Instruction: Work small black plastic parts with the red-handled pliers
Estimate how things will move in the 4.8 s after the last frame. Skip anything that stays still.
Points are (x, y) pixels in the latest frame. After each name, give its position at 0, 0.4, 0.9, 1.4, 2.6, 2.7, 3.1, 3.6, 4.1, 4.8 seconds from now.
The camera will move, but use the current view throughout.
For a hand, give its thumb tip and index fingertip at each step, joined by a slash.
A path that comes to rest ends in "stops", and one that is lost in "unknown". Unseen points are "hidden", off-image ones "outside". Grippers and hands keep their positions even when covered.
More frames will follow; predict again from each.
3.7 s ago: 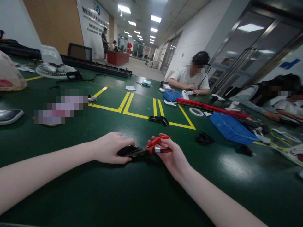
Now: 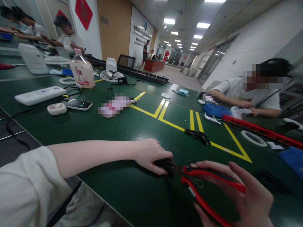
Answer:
red-handled needle-nose pliers: hidden (197, 177) (194, 166) (198, 164) (201, 163) (200, 163) (199, 164) (199, 164) (195, 167) (195, 167)
small black plastic part: (166, 166) (165, 166) (159, 164) (160, 160) stops
left hand: (165, 174)/(168, 162) (163, 173)/(167, 162) (159, 173)/(164, 161) (162, 171)/(161, 159) (163, 169)/(157, 160) (163, 169)/(157, 160) (163, 169)/(158, 159) (165, 168)/(159, 159) stops

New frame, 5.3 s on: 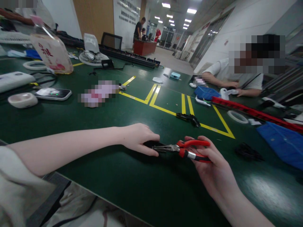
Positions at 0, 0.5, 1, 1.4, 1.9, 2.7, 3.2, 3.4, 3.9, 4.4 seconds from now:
red-handled needle-nose pliers: (186, 149) (184, 149) (186, 149) (186, 149) (190, 152) (193, 155) (193, 154) (191, 154) (190, 152) (193, 157)
right hand: (195, 146)/(200, 137) (194, 147)/(197, 137) (197, 145)/(198, 137) (198, 145)/(199, 136) (200, 147)/(205, 137) (202, 153)/(212, 142) (205, 151)/(210, 140) (204, 150)/(208, 139) (203, 147)/(206, 137) (206, 154)/(213, 146)

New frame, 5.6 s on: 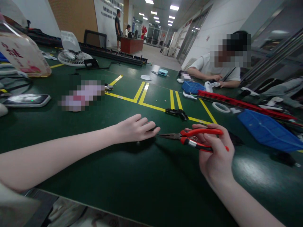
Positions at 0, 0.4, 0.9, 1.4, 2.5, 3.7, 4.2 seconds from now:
red-handled needle-nose pliers: (190, 137) (190, 137) (195, 144) (194, 161) (213, 155) (229, 150) (239, 150)
small black plastic part: (150, 131) (145, 124) (143, 124) (142, 124) (142, 125) stops
tiny metal pin: hidden (157, 148) (157, 148) (161, 172) (177, 164) (202, 163) (210, 165)
left hand: (147, 128)/(158, 127) (145, 126)/(150, 122) (145, 129)/(148, 123) (144, 129)/(147, 123) (145, 130)/(147, 124) (144, 132)/(148, 126) (143, 133)/(147, 126)
right hand: (203, 132)/(208, 125) (203, 132)/(207, 126) (212, 138)/(211, 130) (216, 148)/(207, 138) (241, 151)/(232, 138) (239, 139)/(228, 129) (249, 132)/(240, 129)

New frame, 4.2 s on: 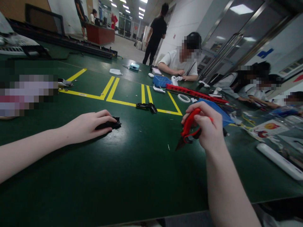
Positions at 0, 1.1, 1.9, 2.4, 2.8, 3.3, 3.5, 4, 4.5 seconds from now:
red-handled needle-nose pliers: (187, 130) (162, 119) (150, 116) (143, 121) (134, 140) (137, 142) (144, 149) (132, 150) (143, 123)
small black plastic part: (110, 124) (111, 123) (113, 122) (117, 128) (117, 128) (114, 129) (112, 133) stops
left hand: (111, 130)/(117, 122) (112, 128)/(117, 121) (113, 127)/(118, 120) (115, 134)/(114, 127) (115, 135)/(114, 127) (114, 133)/(116, 124) (113, 134)/(118, 116) (114, 141)/(111, 131) (129, 124)/(121, 115)
right hand: (193, 114)/(188, 112) (160, 118)/(174, 111) (149, 124)/(167, 98) (144, 131)/(153, 108) (137, 150)/(135, 125) (139, 154)/(139, 142) (147, 167)/(154, 164) (140, 161)/(144, 144) (148, 126)/(140, 112)

